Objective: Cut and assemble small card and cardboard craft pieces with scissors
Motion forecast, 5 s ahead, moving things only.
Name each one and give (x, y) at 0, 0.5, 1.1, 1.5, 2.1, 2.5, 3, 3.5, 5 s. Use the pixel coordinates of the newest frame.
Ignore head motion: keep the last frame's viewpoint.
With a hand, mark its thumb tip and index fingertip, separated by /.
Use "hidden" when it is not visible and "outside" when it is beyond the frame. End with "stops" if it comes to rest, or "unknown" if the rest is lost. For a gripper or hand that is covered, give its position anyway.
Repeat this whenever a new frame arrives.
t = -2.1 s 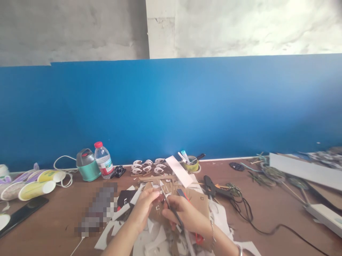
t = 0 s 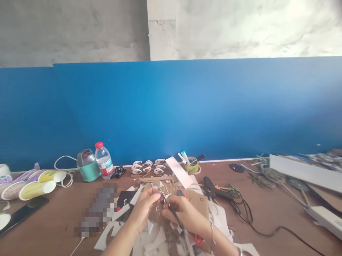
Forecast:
black-handled scissors: (169, 206) (169, 205) (170, 206) (170, 205) (170, 205) (170, 205) (174, 202) (171, 200) (173, 193)
small white card cutout: (162, 197) (162, 197) (162, 196) (163, 196) (163, 197) (163, 197) (168, 199) (167, 199) (169, 201)
left hand: (162, 194)/(161, 197) (161, 195)/(160, 198) (162, 195)/(161, 199) (162, 194)/(161, 199) (163, 195)/(161, 200) (162, 194)/(160, 199) (164, 195)/(162, 201) (169, 198)/(167, 206) (170, 200)/(167, 205)
right hand: (163, 215)/(168, 215) (164, 215)/(168, 216) (166, 215)/(171, 216) (166, 214)/(169, 216) (167, 214)/(170, 215) (167, 215)/(172, 216) (171, 206)/(167, 202) (172, 206)/(167, 203) (165, 200)/(170, 204)

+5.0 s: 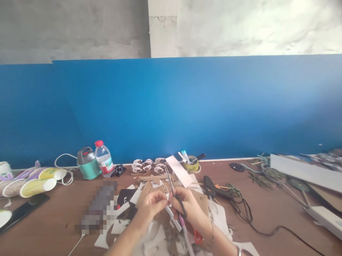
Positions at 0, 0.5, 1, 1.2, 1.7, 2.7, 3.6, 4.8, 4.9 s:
black-handled scissors: (173, 192) (173, 193) (173, 192) (172, 194) (169, 203) stops
small white card cutout: (169, 200) (167, 196) (168, 196) (166, 196) (162, 194) stops
left hand: (170, 199)/(167, 204) (168, 197)/(164, 203) (169, 197)/(164, 203) (167, 195)/(163, 201) (163, 193)/(161, 198) stops
right hand: (165, 198)/(170, 202) (163, 199)/(168, 202) (163, 198)/(169, 201) (162, 203)/(167, 202) (166, 217)/(166, 210) (162, 215)/(167, 210) (162, 212)/(167, 211) (166, 214)/(170, 213) (167, 216)/(170, 214)

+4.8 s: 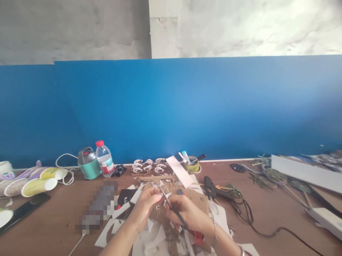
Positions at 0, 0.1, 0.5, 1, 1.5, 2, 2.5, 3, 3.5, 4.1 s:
black-handled scissors: (169, 204) (169, 204) (170, 206) (171, 208) (173, 201) (171, 199) (172, 198) (181, 186) (182, 186) (185, 184)
small white card cutout: (161, 195) (161, 195) (162, 197) (163, 199) (167, 198) (168, 200) (168, 198) hidden hidden hidden
left hand: (164, 195)/(161, 200) (164, 195)/(161, 200) (162, 199)/(161, 201) (163, 200)/(161, 202) (164, 199)/(164, 201) (168, 201)/(165, 204) (169, 197)/(165, 203) (153, 193)/(156, 199) (154, 200)/(158, 204) (152, 192)/(153, 196)
right hand: (166, 215)/(170, 214) (167, 216)/(170, 215) (171, 220)/(171, 217) (174, 221)/(173, 217) (173, 210)/(171, 211) (173, 207)/(168, 204) (175, 205)/(168, 199) (179, 190)/(178, 189) (181, 191)/(178, 189) (181, 187)/(179, 186)

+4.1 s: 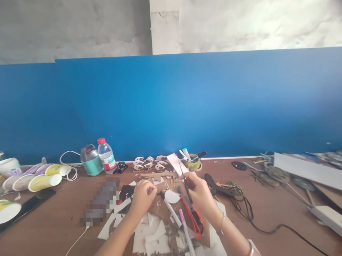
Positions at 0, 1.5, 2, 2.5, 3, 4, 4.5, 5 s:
black-handled scissors: (185, 181) (192, 173) (186, 178) (184, 178) (180, 196) (175, 192) (174, 193) (171, 191)
long brown cardboard strip: (158, 174) (164, 172) (167, 175) (163, 171) (163, 172) (169, 178) (170, 181) (170, 183)
left hand: (153, 189)/(154, 193) (152, 180)/(159, 179) (156, 180)/(158, 174) (154, 174)/(154, 174) (155, 175)/(152, 178) (162, 179)/(163, 180) unknown
right hand: (181, 184)/(180, 183) (186, 177)/(185, 176) (178, 183)/(182, 181) (180, 179)/(181, 185) (178, 201)/(181, 204) (173, 198)/(174, 198) (175, 201)/(173, 203) (169, 200)/(167, 199)

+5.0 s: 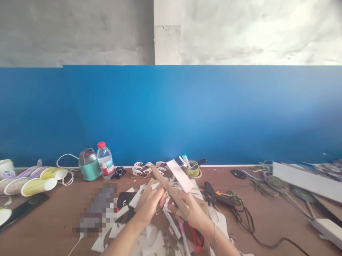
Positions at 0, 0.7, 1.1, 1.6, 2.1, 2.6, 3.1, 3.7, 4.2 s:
black-handled scissors: (171, 199) (171, 198) (172, 200) (186, 196) (181, 203) (184, 199) (181, 193) stops
long brown cardboard strip: (170, 190) (172, 193) (175, 197) (183, 188) (178, 191) (157, 181) (159, 184) stops
left hand: (163, 187)/(161, 203) (166, 188)/(161, 205) (167, 192)/(158, 205) (156, 190)/(144, 202) (153, 178)/(157, 178) (147, 176)/(149, 175) (163, 189)/(164, 199) (167, 190)/(163, 197) (168, 193)/(164, 195)
right hand: (169, 208)/(166, 208) (168, 207)/(163, 201) (170, 208)/(165, 204) (183, 201)/(182, 203) (180, 213)/(181, 217) (179, 205)/(185, 212) (173, 195)/(172, 193) (172, 193)/(177, 200) (173, 191)/(178, 200)

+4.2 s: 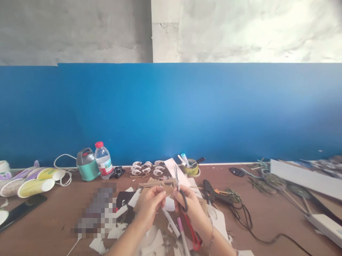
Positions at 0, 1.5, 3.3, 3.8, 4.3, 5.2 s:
black-handled scissors: (179, 190) (170, 200) stops
left hand: (166, 192)/(163, 194) (162, 186)/(160, 196) (163, 185)/(158, 194) (163, 187)/(167, 190) (163, 187)/(166, 191) (164, 189)/(165, 195)
right hand: (172, 190)/(177, 199) (162, 207)/(165, 205) (161, 203)/(165, 207) (160, 206)/(165, 210) stops

